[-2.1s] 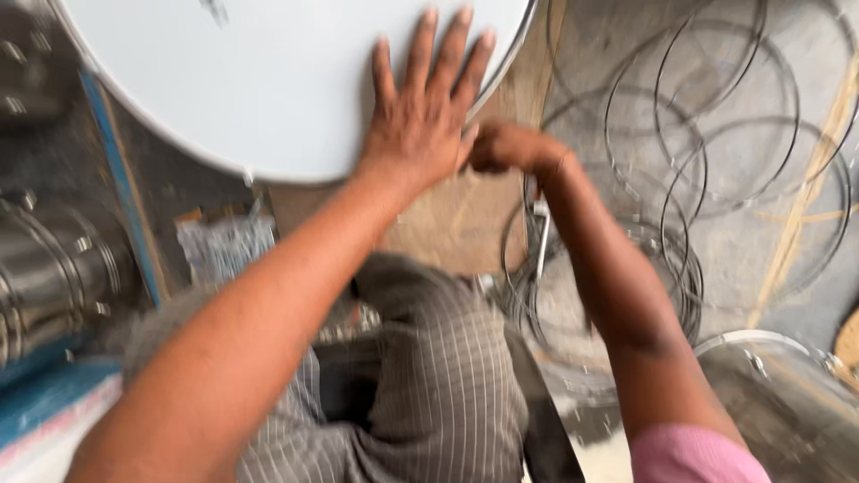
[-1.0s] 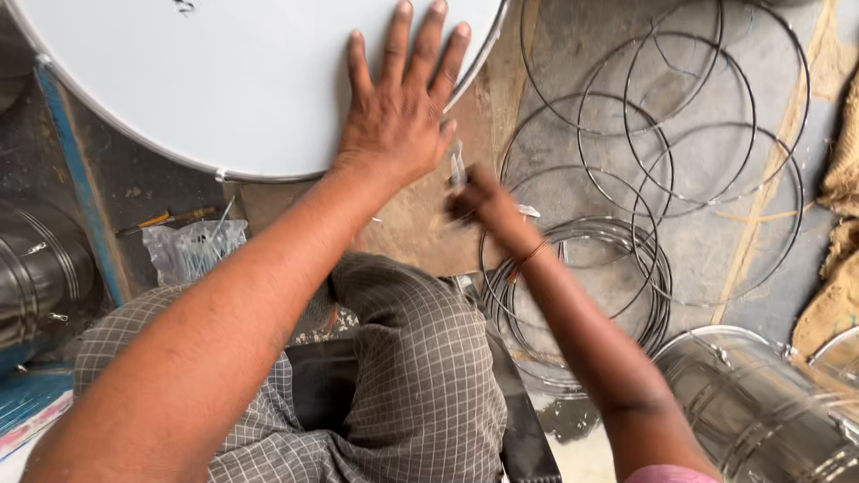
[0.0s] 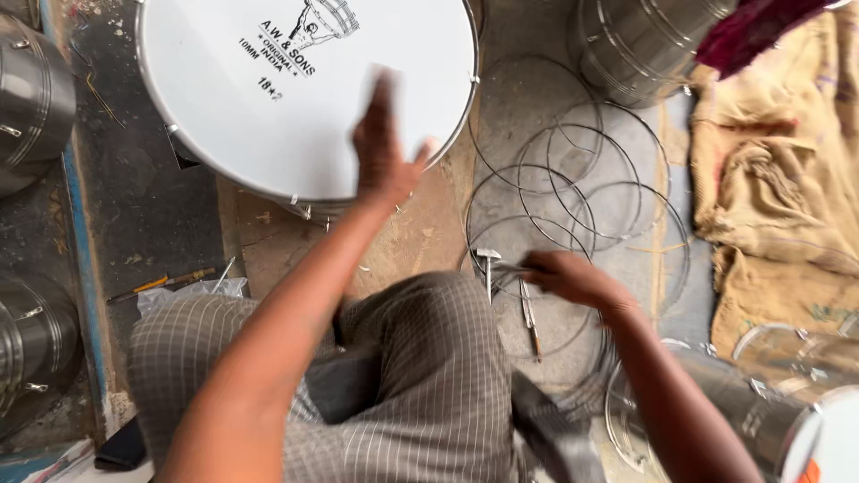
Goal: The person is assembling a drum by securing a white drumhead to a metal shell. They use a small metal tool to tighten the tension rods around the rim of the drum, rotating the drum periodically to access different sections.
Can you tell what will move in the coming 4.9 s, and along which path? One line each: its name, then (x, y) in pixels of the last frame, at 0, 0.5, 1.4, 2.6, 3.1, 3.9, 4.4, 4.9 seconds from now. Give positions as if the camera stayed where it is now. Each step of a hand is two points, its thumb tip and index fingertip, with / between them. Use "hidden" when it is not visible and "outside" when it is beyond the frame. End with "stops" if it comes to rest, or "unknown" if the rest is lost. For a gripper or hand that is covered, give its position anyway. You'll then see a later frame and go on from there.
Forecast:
steel drum with white drumhead: (306, 74) (357, 61) (348, 51) (307, 41) (299, 47) (294, 60) (287, 73) (290, 69)
small metal wrench: (517, 270) (500, 173) (507, 113) (384, 225) (443, 178) (389, 221) (426, 201) (425, 186)
left hand: (431, 140)/(391, 79) (366, 198)/(330, 126) (316, 174)/(296, 176) (444, 144)/(449, 81) (440, 140)/(445, 79) (429, 141)/(439, 78) (425, 146)/(433, 82) (426, 144)/(432, 82)
right hand: (525, 273)/(531, 274) (499, 185)/(499, 182) (485, 119)/(497, 129) (384, 208)/(379, 208) (443, 188)/(439, 190) (391, 215)/(384, 211) (429, 210)/(425, 211) (420, 188)/(416, 193)

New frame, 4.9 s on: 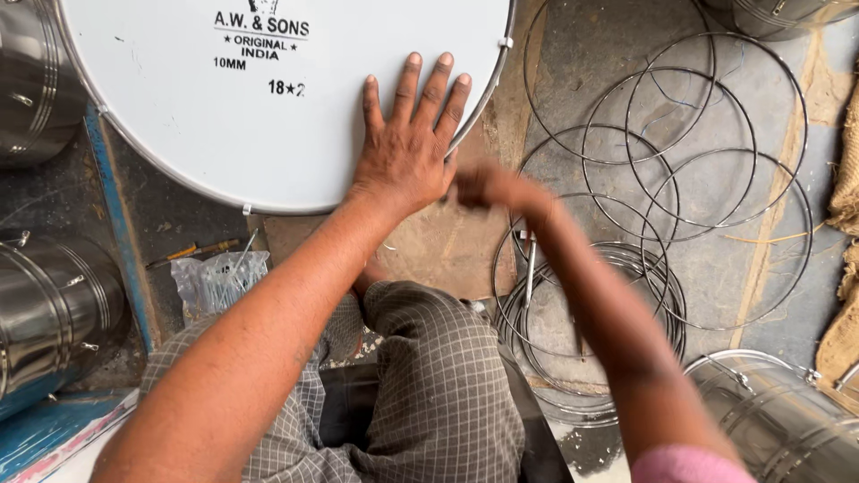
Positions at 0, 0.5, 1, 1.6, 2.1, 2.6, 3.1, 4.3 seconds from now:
steel drum with white drumhead: (282, 70) (280, 66) (281, 59) (281, 54) (281, 63) (272, 67) (269, 63) (271, 93)
small metal wrench: (454, 192) (415, 229) (456, 177) (412, 213) (448, 213) (399, 237) (391, 238) (451, 210)
right hand: (448, 196)/(444, 198) (411, 231)/(411, 229) (456, 183)/(457, 190) (413, 219)/(405, 214) (449, 217)/(446, 222) (404, 223)/(398, 219) (397, 221)/(391, 214) (452, 222)/(448, 213)

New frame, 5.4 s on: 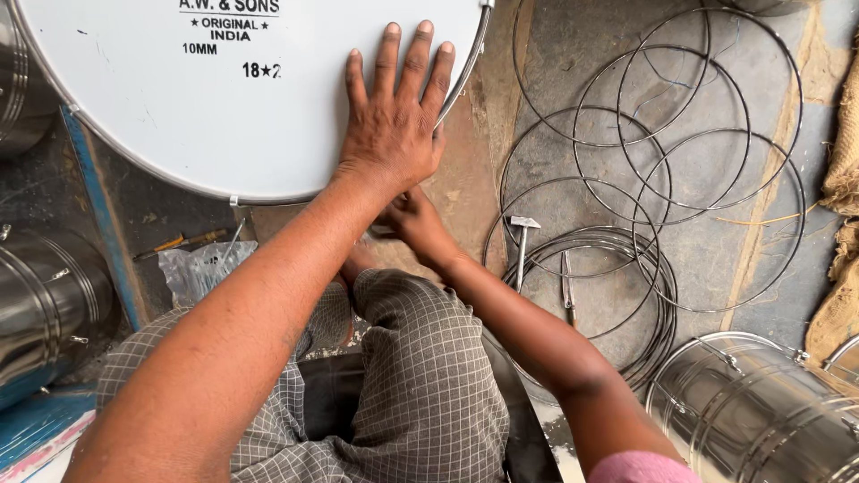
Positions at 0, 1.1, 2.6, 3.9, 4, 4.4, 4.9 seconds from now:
steel drum with white drumhead: (248, 67) (240, 61) (346, 35) (231, 51) (201, 38) (237, 22) (234, 27)
small metal wrench: (389, 215) (414, 201) (516, 200) (497, 174) (439, 232) (404, 210) (427, 179)
left hand: (433, 128)/(445, 47) (435, 129)/(442, 47) (267, 101)/(182, 57) (318, 228)/(309, 217) (387, 163)/(379, 146) (470, 139)/(459, 42) (454, 141)/(452, 45)
right hand: (383, 209)/(383, 195) (413, 203)/(406, 198) (482, 198)/(489, 204) (493, 193)/(493, 185) (439, 247)/(440, 241) (384, 212)/(383, 200) (449, 175)/(447, 179)

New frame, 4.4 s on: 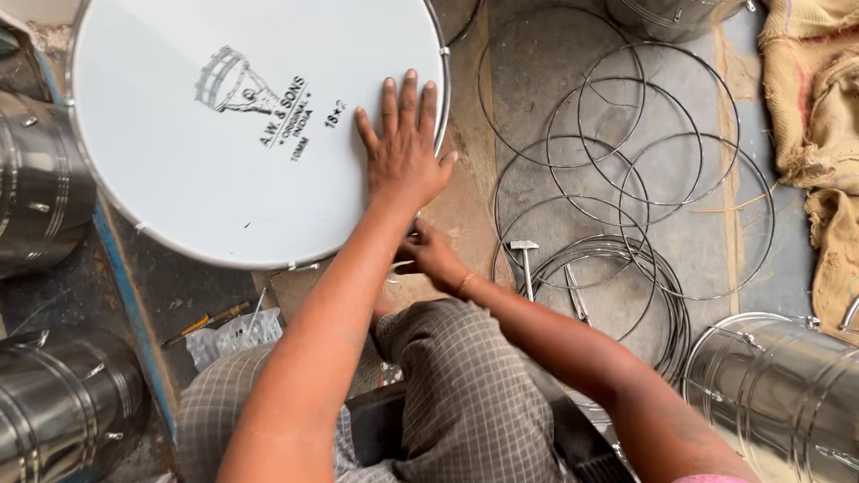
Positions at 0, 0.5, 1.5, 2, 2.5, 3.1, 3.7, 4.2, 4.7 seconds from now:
steel drum with white drumhead: (258, 107) (256, 111) (255, 116) (265, 111) (267, 116) (264, 128) (263, 138) (264, 132) (259, 141)
small metal wrench: (412, 235) (426, 203) (454, 138) (394, 250) (396, 250) (399, 251) (408, 251) (395, 254) (383, 257)
left hand: (454, 159)/(428, 85) (441, 163)/(423, 89) (426, 161)/(415, 94) (425, 178)/(430, 109) (423, 178)/(429, 111) (415, 174)/(426, 108) (417, 171)/(424, 106) (421, 176)/(423, 111) (413, 173)/(421, 109)
right hand: (396, 239)/(392, 230) (444, 198)/(443, 203) (457, 154)/(452, 161) (393, 254)/(389, 252) (430, 205)/(436, 208) (397, 251)/(391, 248) (411, 258)/(410, 252) (428, 207)/(428, 211) (381, 256)/(376, 245)

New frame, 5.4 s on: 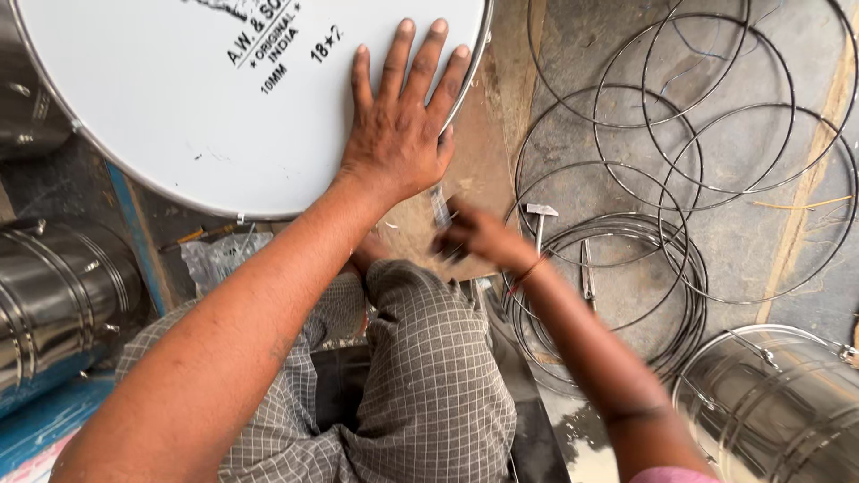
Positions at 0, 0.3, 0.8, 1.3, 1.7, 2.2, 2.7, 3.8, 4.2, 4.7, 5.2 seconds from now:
steel drum with white drumhead: (252, 72) (252, 61) (250, 78) (246, 70) (250, 90) (256, 95) (271, 37) (325, 29) (304, 84) (224, 46) (215, 38)
small metal wrench: (440, 211) (396, 211) (444, 207) (428, 201) (438, 210) (457, 197) (545, 259) (483, 190) (542, 142) (418, 243) (418, 228)
left hand: (441, 134)/(461, 54) (440, 126)/(462, 46) (441, 135)/(458, 53) (440, 130)/(458, 48) (442, 133)/(455, 53) (457, 132)/(469, 56) (471, 154)/(441, 73) (227, 116)/(229, 122) (300, 232)/(295, 233) (465, 181)/(446, 89) (433, 173)/(436, 90)
right hand: (443, 227)/(442, 220) (393, 215)/(391, 200) (450, 219)/(450, 217) (426, 205)/(420, 200) (441, 220)/(443, 220) (453, 204)/(449, 203) (548, 280)/(564, 283) (470, 187)/(477, 192) (529, 154)/(536, 156) (410, 251)/(413, 245) (422, 231)/(417, 226)

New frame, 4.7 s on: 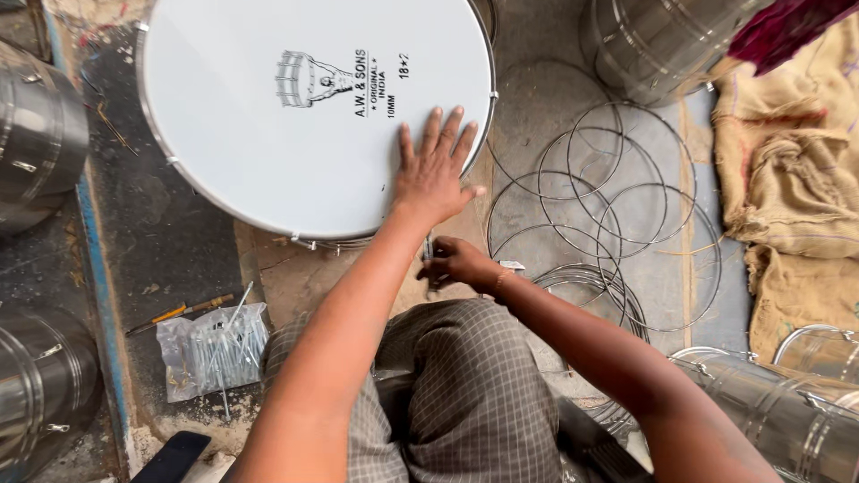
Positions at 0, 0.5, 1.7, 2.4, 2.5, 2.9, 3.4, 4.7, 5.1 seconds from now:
steel drum with white drumhead: (317, 89) (311, 83) (312, 77) (310, 84) (310, 84) (309, 85) (305, 93) (298, 110) (297, 104)
small metal wrench: (429, 255) (421, 251) hidden (377, 258) (377, 264) (407, 233) (424, 245) (427, 237) (415, 228)
left hand: (481, 184)/(471, 121) (455, 184)/(460, 124) (442, 169)/(449, 106) (435, 172)/(446, 109) (434, 172)/(445, 109) (435, 171)/(444, 108) (432, 167)/(442, 106) (436, 162)/(444, 102) (436, 161)/(446, 99)
right hand: (425, 260)/(424, 259) (425, 252)/(419, 251) (434, 207)/(437, 217) (379, 239)/(372, 241) (382, 242)/(375, 243) (414, 238)/(405, 238) (423, 248)/(418, 247) (433, 245)/(426, 246) (420, 224)/(411, 230)

